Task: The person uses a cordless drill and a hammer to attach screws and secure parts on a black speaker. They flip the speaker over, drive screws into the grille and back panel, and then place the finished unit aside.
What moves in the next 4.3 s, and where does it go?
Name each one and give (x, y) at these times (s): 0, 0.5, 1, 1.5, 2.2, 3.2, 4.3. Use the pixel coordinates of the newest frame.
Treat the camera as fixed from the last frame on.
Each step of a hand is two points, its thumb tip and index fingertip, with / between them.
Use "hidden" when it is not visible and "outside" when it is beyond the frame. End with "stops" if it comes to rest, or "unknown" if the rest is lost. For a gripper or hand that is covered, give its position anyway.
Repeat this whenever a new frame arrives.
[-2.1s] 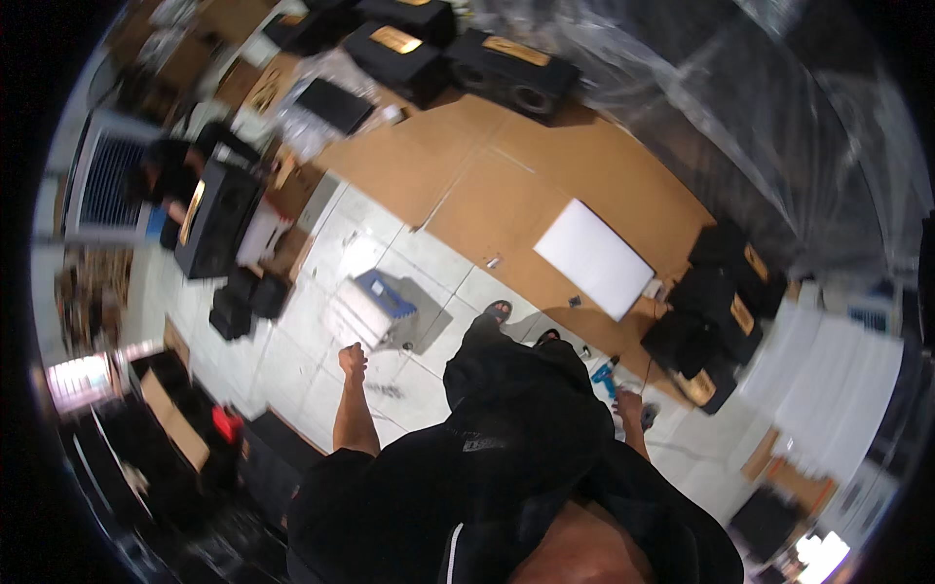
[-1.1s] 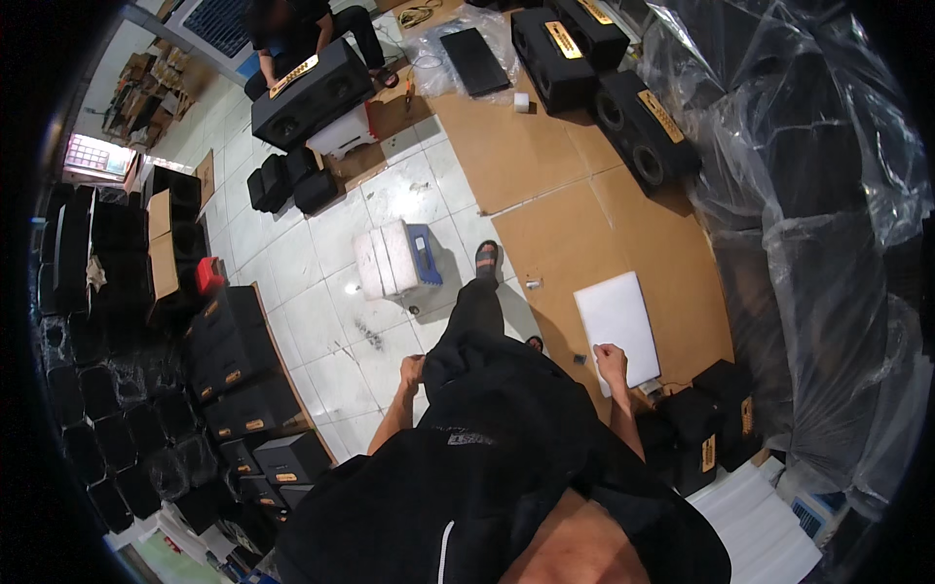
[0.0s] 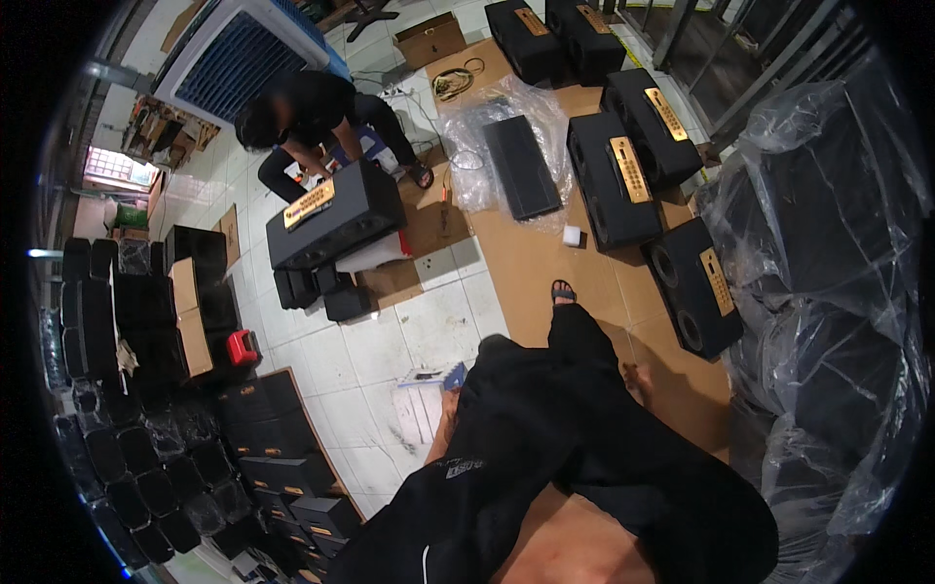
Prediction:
left hand: (466, 385)/(466, 383) (447, 287)/(449, 288) (451, 151)/(452, 158) (503, 184)/(500, 188) (446, 257)/(448, 260) (468, 248)/(467, 253) (464, 254)/(463, 259)
right hand: (628, 356)/(630, 363) (645, 273)/(646, 280) (507, 341)/(502, 350) (490, 351)/(488, 352) (581, 391)/(576, 395) (592, 334)/(590, 341) (620, 339)/(617, 346)

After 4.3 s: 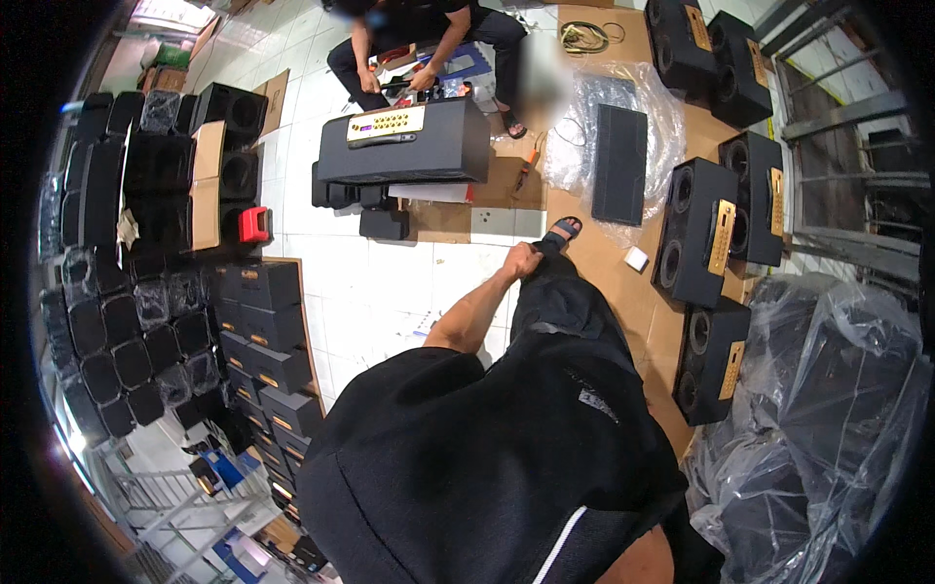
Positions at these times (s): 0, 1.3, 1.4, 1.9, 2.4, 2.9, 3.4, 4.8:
left hand: (540, 256)/(535, 255) (424, 329)/(431, 328) (447, 357)/(455, 356) (449, 358)/(452, 360) (323, 345)/(330, 345) (259, 317)/(263, 318) (215, 209)/(217, 211) (337, 69)/(341, 69)
right hand: (637, 391)/(631, 393) (563, 202)/(570, 208) (534, 190)/(547, 192) (451, 200)/(464, 197) (371, 212)/(384, 210) (319, 225)/(329, 227) (301, 215)/(309, 221) (370, 115)/(378, 114)

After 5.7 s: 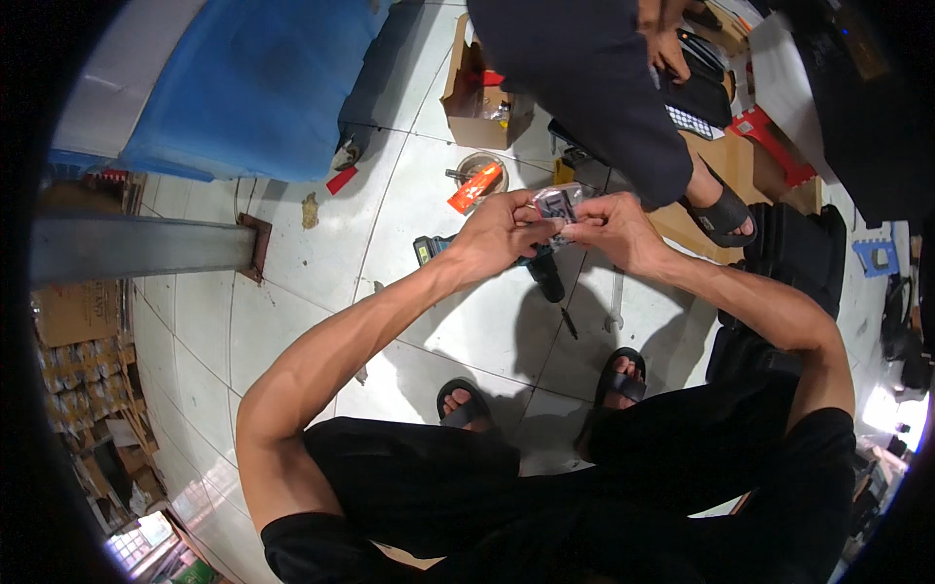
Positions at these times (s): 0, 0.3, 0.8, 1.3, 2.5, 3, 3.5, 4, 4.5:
small clear plastic bag: (557, 204) (542, 233) (551, 255) (548, 262) (550, 253) (535, 203) hidden hidden hidden
red rectangular adhesive-backed plate: hidden hidden hidden hidden (574, 224) (603, 193) (590, 231) (575, 226) (576, 234)
left hand: (551, 221)/(545, 224) (538, 238)/(531, 242) (533, 254)/(520, 256) (546, 261)/(547, 282) (558, 248)/(537, 224) (547, 225)/(534, 219) (587, 206)/(605, 224) (565, 203)/(586, 199) (574, 213)/(592, 210)
right hand: (567, 233)/(569, 233) (569, 217)/(567, 198) (566, 274)/(572, 275) (551, 284)/(559, 281) (564, 241)/(562, 238) (627, 186)/(620, 192) (607, 206)/(599, 210) (592, 197)/(587, 187) (593, 209)/(592, 197)

